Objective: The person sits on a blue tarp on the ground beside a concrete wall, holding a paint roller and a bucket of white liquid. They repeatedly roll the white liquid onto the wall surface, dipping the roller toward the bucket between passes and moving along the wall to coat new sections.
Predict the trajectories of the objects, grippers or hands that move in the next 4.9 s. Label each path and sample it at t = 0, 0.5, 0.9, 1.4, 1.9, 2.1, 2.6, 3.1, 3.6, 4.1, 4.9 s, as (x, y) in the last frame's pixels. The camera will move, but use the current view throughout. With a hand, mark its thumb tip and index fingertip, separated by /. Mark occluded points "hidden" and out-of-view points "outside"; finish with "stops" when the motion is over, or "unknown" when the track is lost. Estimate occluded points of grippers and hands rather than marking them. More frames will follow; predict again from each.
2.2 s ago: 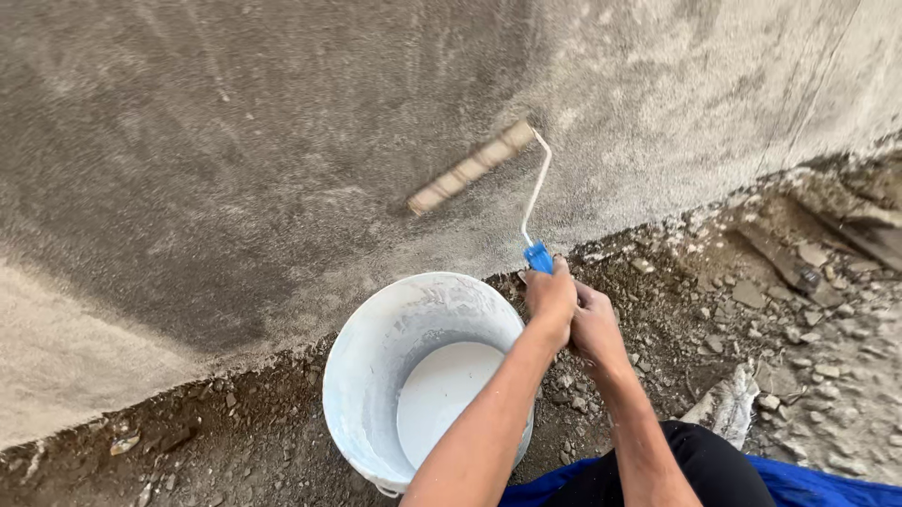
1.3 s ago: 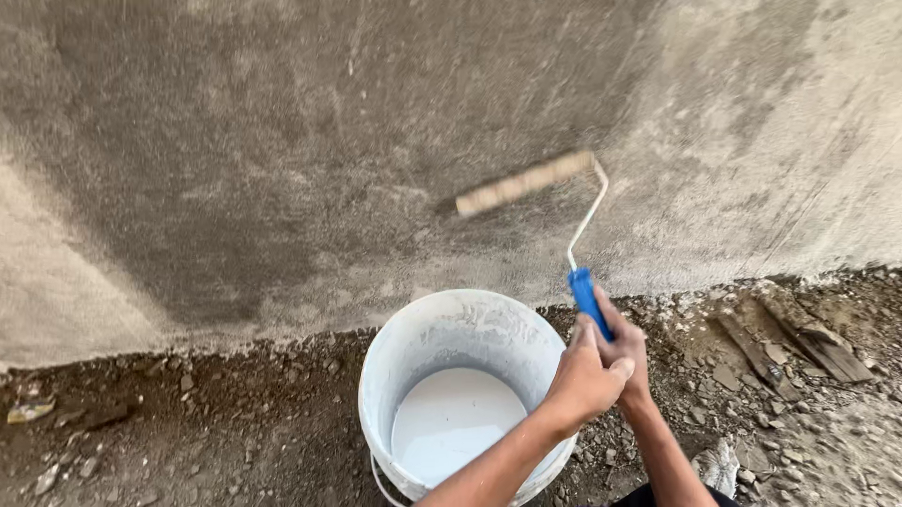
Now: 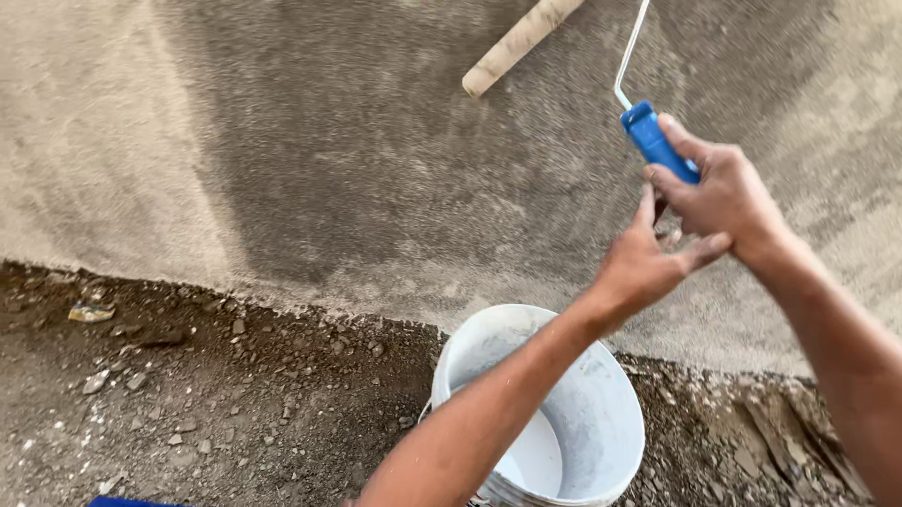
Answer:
paint roller with blue handle: (634, 39) outside outside (462, 6) (669, 105) (643, 99) (331, 73) (311, 104) (555, 192) (461, 182) (303, 185)
left hand: (732, 241)/(648, 177) (587, 40)/(552, 37) outside (592, 37)/(567, 71) (762, 144)/(722, 170) (763, 165)/(721, 186) (450, 128)/(436, 145) (404, 152)/(393, 162) (654, 251)/(615, 254) (546, 244)/(536, 259) (385, 234)/(385, 239)
right hand: (652, 175)/(668, 116) (516, 40)/outside (392, 16)/outside (545, 115)/(523, 75) (708, 231)/(698, 176) (680, 234)/(669, 178) (415, 172)/(399, 135) (403, 203)/(373, 153) (624, 303)/(601, 251) (535, 285)/(515, 232) (396, 265)/(381, 235)

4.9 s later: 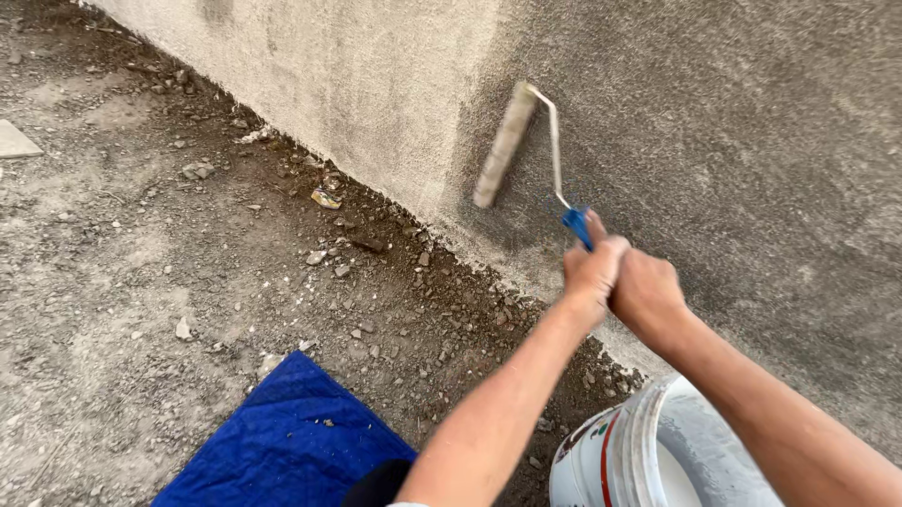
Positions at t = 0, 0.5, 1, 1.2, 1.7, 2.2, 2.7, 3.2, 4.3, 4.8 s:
paint roller with blue handle: (555, 155) (657, 235) (511, 188) (514, 191) (706, 262) outside outside outside outside outside
left hand: (625, 236)/(619, 241) (728, 324)/(719, 332) (567, 252)/(564, 259) (571, 252)/(566, 262) (799, 416)/(776, 404) outside/(901, 476) outside outside outside outside
right hand: (610, 270)/(606, 232) (691, 360)/(699, 332) (569, 288)/(576, 286) (573, 292)/(582, 290) (733, 409)/(743, 340) (880, 495)/outside outside outside outside outside

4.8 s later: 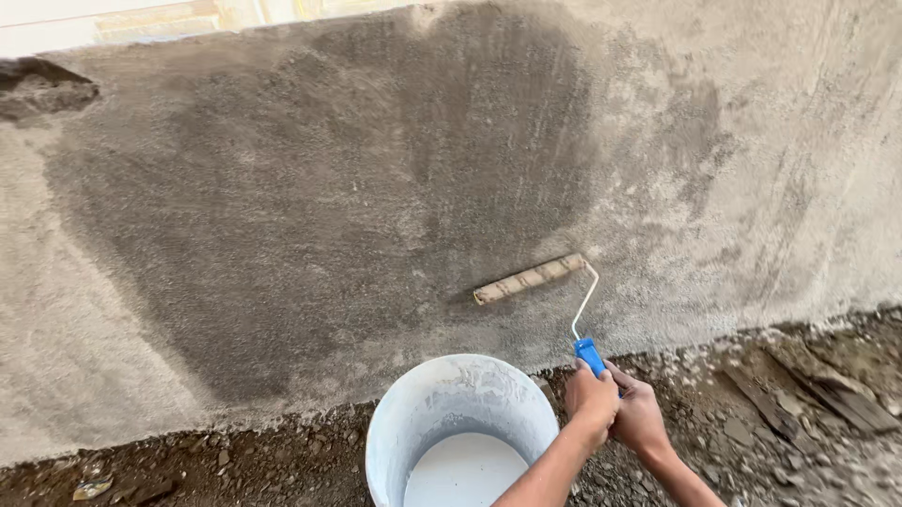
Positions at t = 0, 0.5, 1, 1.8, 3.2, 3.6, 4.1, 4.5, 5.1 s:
paint roller with blue handle: (586, 299) (477, 114) (475, 152) (531, 303) (485, 336) (482, 339) stops
left hand: (603, 368)/(578, 358) (494, 201)/(488, 200) (498, 235)/(493, 234) (570, 405)/(556, 387) (510, 433)/(513, 422) (506, 426)/(502, 396) (519, 451)/(511, 415) (530, 490)/(508, 422) (528, 489)/(505, 430)
right hand: (594, 382)/(593, 351) (491, 217)/(481, 192) (495, 259)/(481, 227) (547, 396)/(549, 362) (513, 399)/(512, 392) (521, 381)/(526, 379) (508, 412)/(512, 402) (496, 415)/(497, 409) (496, 416)/(497, 410)

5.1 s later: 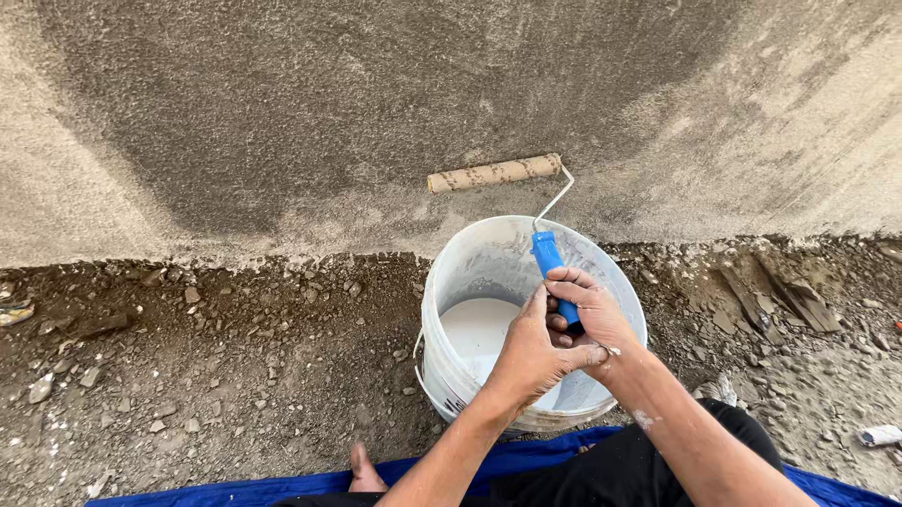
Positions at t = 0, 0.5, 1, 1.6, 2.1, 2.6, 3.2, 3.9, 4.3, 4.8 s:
paint roller with blue handle: (555, 199) (555, 199) (556, 199) (554, 196) (472, 183) (463, 185) (541, 177) (254, 143) (443, 118) (392, 168)
left hand: (607, 357)/(569, 297) (604, 349)/(571, 292) (600, 346)/(570, 287) (629, 343)/(563, 280) (619, 333)/(569, 270) (617, 343)/(562, 281) (606, 313)/(575, 290) (424, 230)/(375, 207) (577, 283)/(540, 205) (536, 266)/(514, 223)
right hand: (554, 282)/(554, 276) (551, 280)/(551, 274) (553, 278)/(552, 274) (567, 268)/(567, 264) (556, 293)/(552, 274) (551, 281)/(545, 261) (550, 290)/(558, 240) (364, 238)/(344, 202) (536, 250)/(519, 194) (511, 264)/(477, 219)

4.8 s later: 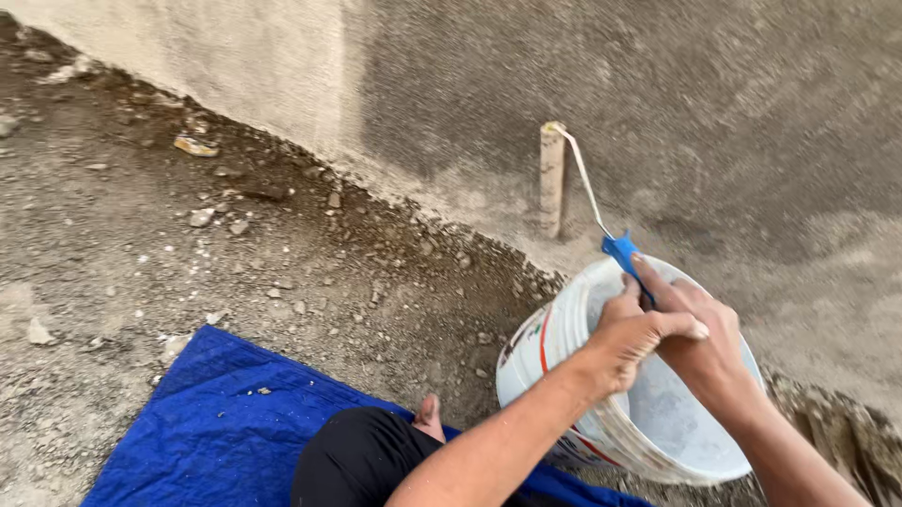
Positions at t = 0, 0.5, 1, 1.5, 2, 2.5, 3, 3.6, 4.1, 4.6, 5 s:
paint roller with blue handle: (585, 179) (559, 179) (493, 168) (453, 171) (455, 159) (549, 132) (703, 139) outside (881, 255) (787, 298) (788, 292)
left hand: (704, 324)/(671, 277) (693, 292)/(642, 256) (616, 228)/(576, 203) (551, 201)/(549, 191) (565, 198)/(536, 175) (655, 268)/(623, 233) (766, 375)/(718, 277) outside (812, 313)/(788, 328) (734, 347)/(726, 365) (725, 334)/(721, 357)
right hand: (650, 312)/(640, 258) (631, 296)/(614, 249) (565, 245)/(552, 211) (510, 206)/(514, 211) (520, 223)/(519, 203) (575, 256)/(565, 224) (740, 293)/(749, 259) outside (813, 333)/(805, 311) (755, 366)/(752, 341) (745, 364)/(752, 343)

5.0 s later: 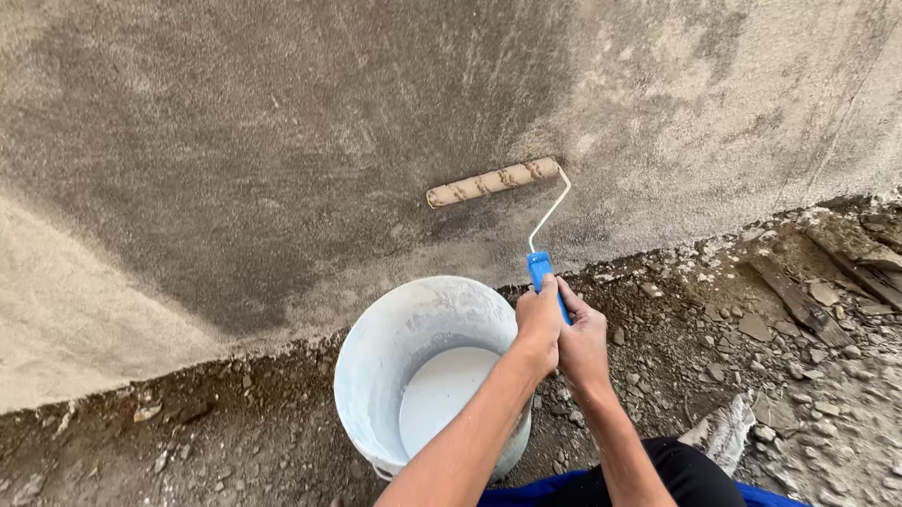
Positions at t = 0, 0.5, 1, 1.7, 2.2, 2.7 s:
paint roller with blue handle: (550, 211) (552, 232) (553, 231) (551, 210) (541, 194) (428, 124)
left hand: (545, 274)/(562, 292) (568, 293)/(568, 309) (599, 323)/(551, 305) (639, 376)/(569, 325) (655, 339)/(575, 319) (530, 318)/(494, 263)
right hand: (542, 300)/(552, 273) (552, 311)/(546, 301) (557, 320)/(554, 296) (567, 315)/(579, 279) (567, 304)/(586, 273) (471, 240)/(485, 193)

